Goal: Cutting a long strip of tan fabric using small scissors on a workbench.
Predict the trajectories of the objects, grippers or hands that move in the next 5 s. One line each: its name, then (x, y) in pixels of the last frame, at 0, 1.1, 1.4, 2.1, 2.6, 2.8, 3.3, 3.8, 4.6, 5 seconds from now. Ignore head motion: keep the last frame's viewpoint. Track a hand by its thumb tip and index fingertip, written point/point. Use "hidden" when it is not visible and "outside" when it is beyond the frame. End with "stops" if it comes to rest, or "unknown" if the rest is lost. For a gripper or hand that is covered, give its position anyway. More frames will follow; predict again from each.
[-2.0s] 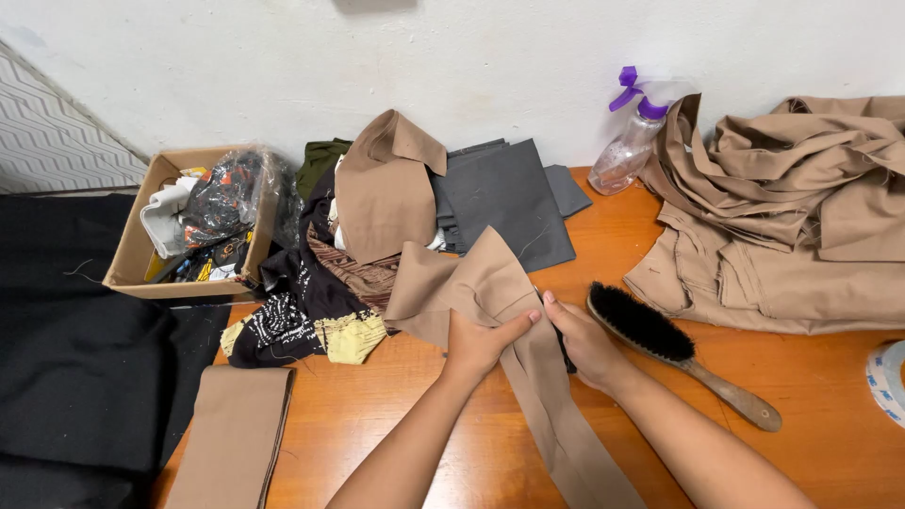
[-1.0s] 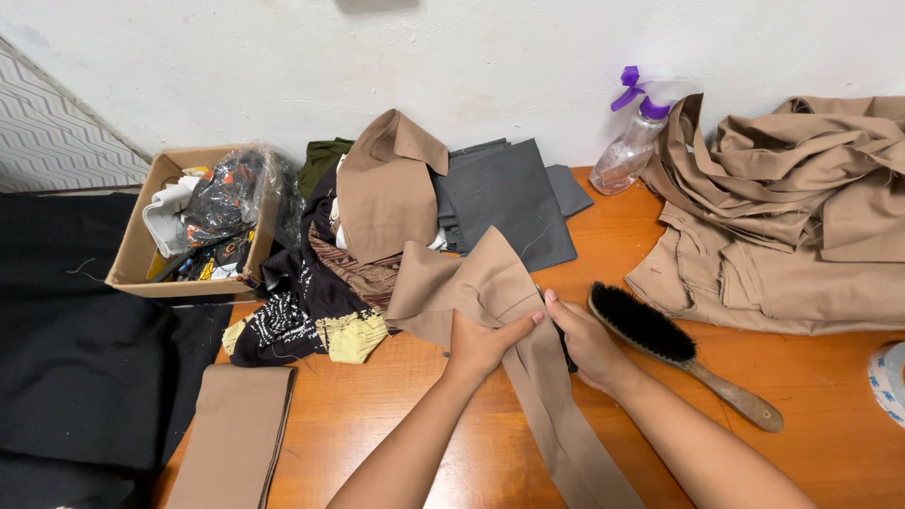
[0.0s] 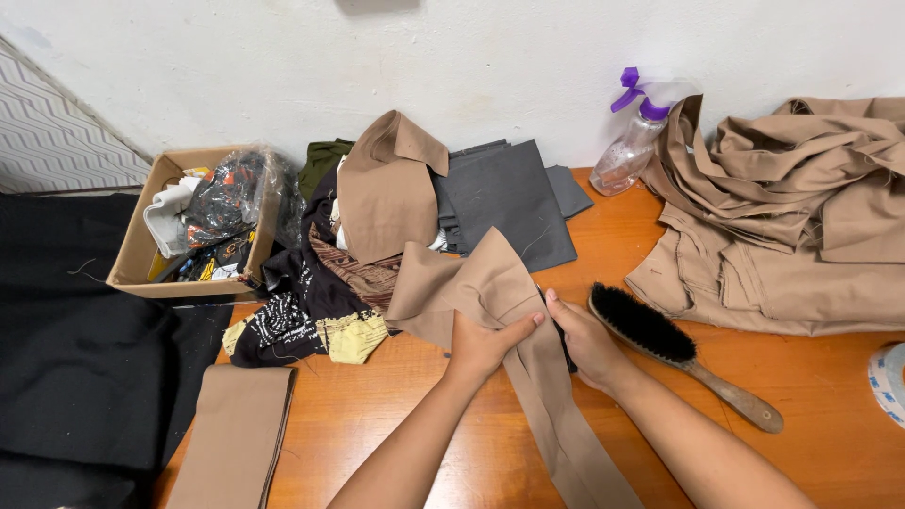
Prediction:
small black thread scissors: (561, 341) (563, 341) (562, 341) (563, 339) (563, 340) (563, 340) (564, 339) (562, 336) (560, 326) (556, 319)
left hand: (554, 315)/(517, 274) (557, 316)/(518, 277) (558, 318)/(519, 276) (556, 319)/(522, 278) (558, 327)/(522, 283) (561, 326)/(521, 283) (558, 326)/(524, 284) (538, 302)/(515, 271) (527, 293)/(504, 267) (460, 262)/(485, 249)
right hand: (548, 287)/(512, 308) (546, 285)/(514, 314) (546, 285)/(513, 313) (550, 284)/(516, 312) (546, 285)/(515, 311) (546, 283)/(513, 310) (548, 283)/(519, 313) (550, 285)/(518, 314) (555, 275)/(533, 320) (534, 323)/(531, 328)

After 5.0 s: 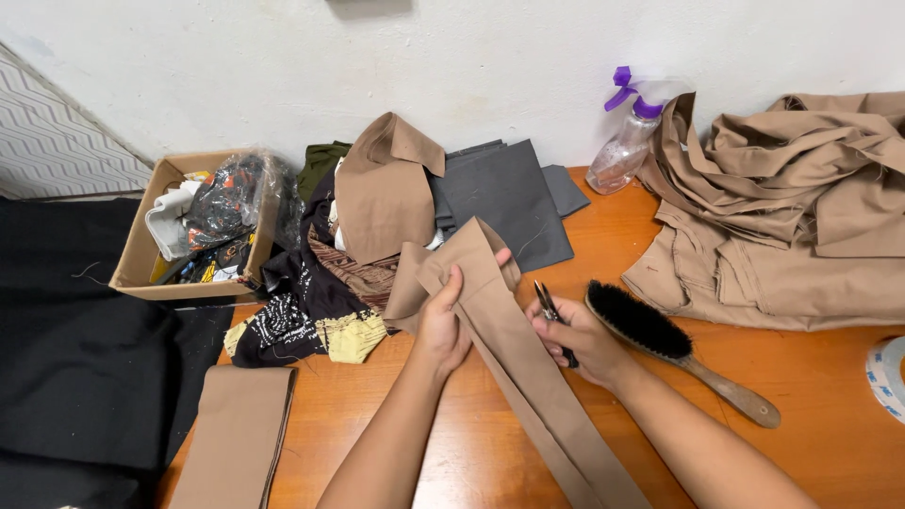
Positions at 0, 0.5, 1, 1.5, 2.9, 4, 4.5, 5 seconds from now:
long tan fabric strip: (516, 346) (532, 343) (549, 338) (542, 334) (516, 314) (497, 437) (508, 435) (497, 485)
small black thread scissors: (553, 317) (575, 315) (582, 298) (591, 298) (597, 299) hidden hidden hidden
left hand: (458, 261)/(482, 248) (424, 256)/(475, 243) (517, 326)/(516, 293) (489, 303)/(497, 291) (301, 281)/(361, 238) (415, 284)/(396, 287) (374, 279)/(392, 258) (345, 334)/(369, 307)
right hand: (531, 320)/(529, 325) (544, 323)/(549, 317) (556, 300)/(558, 295) (565, 294)/(567, 291) (588, 331)/(601, 317) unknown

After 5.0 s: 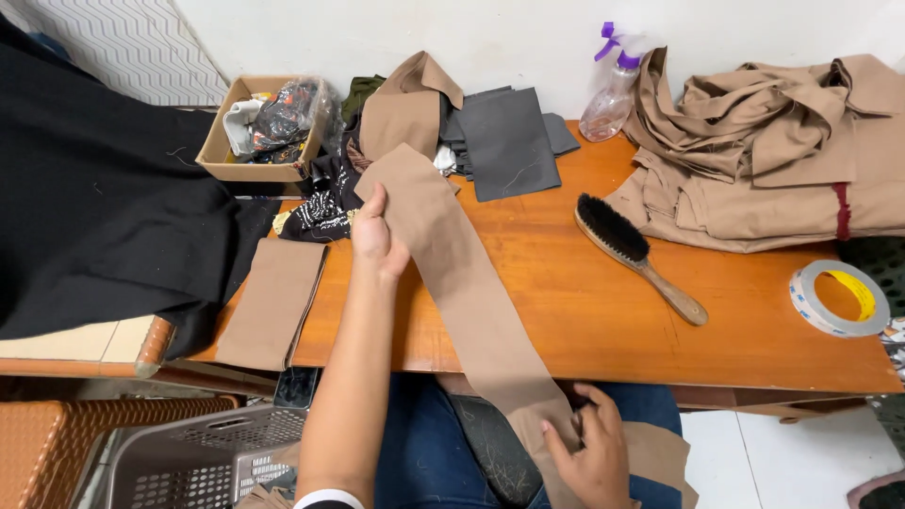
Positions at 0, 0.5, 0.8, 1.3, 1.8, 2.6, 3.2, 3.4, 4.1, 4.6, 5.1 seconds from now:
long tan fabric strip: (478, 311) (457, 321) (468, 299) (469, 322) (462, 343) (490, 370) (484, 373) (478, 391) (461, 432) (440, 413) (449, 434)
small black thread scissors: hidden (598, 473) hidden hidden hidden hidden (620, 471) outside (536, 485) hidden hidden
left hand: (377, 183)/(395, 171) (340, 178)/(343, 170) (369, 153)/(378, 133) (413, 263)/(410, 237) (458, 277)/(428, 235) (424, 240)/(402, 231) (509, 441)/(512, 425) (507, 476)/(500, 447) outside outside outside
right hand: (548, 424)/(574, 425) (560, 448)/(598, 467) (597, 463)/(574, 455) (523, 470)/(513, 458) (543, 442)/(542, 436) unknown

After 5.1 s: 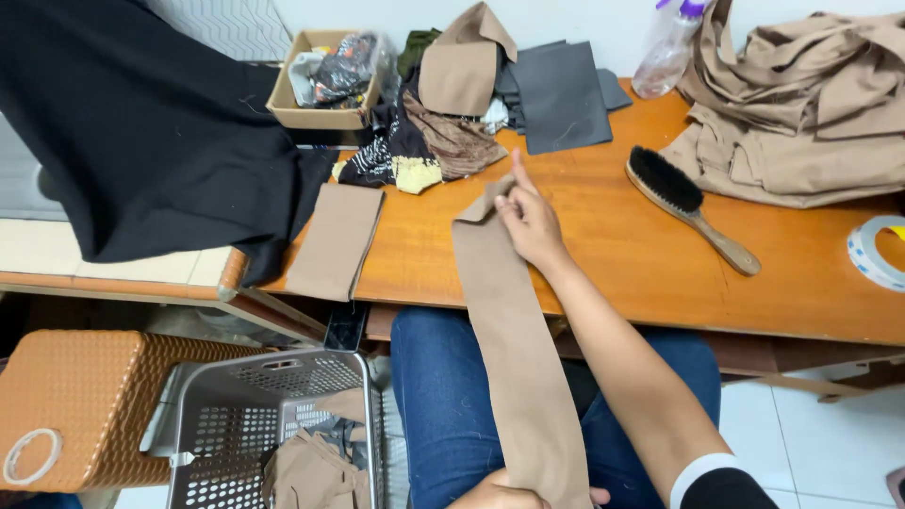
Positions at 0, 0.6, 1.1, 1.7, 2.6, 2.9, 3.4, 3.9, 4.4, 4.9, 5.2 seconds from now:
long tan fabric strip: (518, 346) (497, 341) (505, 375) (520, 379) (525, 269) (522, 292) (518, 321) stops
small black thread scissors: hidden (629, 443) (672, 507) outside (617, 390) (609, 407) (614, 459) (606, 463) (607, 473) hidden hidden
left hand: outside/(593, 490) (573, 491)/(562, 425) (514, 438)/(522, 415) (474, 319)/(513, 289) (484, 272)/(479, 310) (537, 380)/(531, 355) (563, 423)/(563, 399) (582, 433)/(574, 407) (583, 424)/(570, 403) (580, 422)/(565, 402) (578, 421)/(564, 399)
right hand: (499, 210)/(518, 223) (614, 413)/(594, 439) (618, 496)/outside outside (580, 387)/(612, 403) (568, 406)/(602, 424) (579, 453)/(599, 466) (611, 426)/(589, 452) (602, 428)/(575, 446) stops

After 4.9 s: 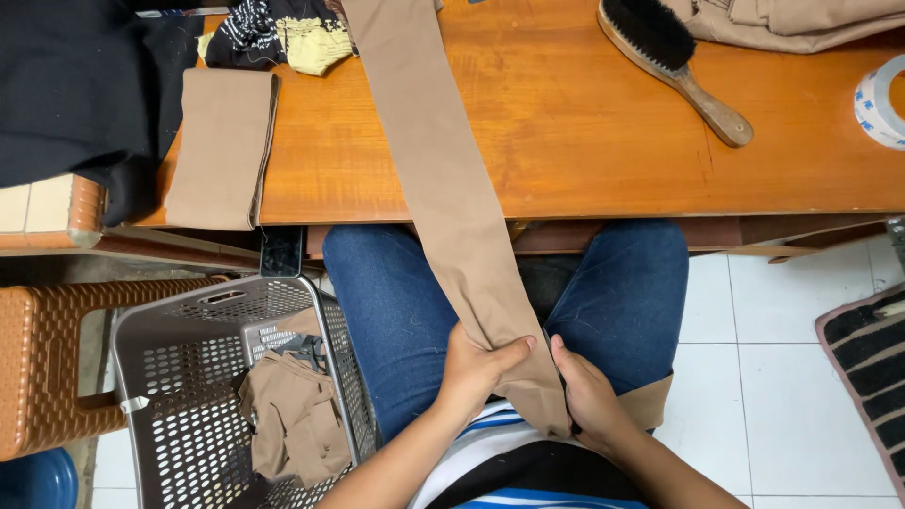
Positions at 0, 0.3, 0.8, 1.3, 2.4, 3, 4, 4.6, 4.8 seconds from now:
right hand: (555, 338)/(531, 355) (553, 337)/(524, 358) (552, 338)/(520, 359) (549, 338)/(514, 357) (547, 332)/(517, 356) (546, 331)/(512, 352) (547, 328)/(514, 347) (544, 328)/(511, 347) (547, 326)/(515, 336)

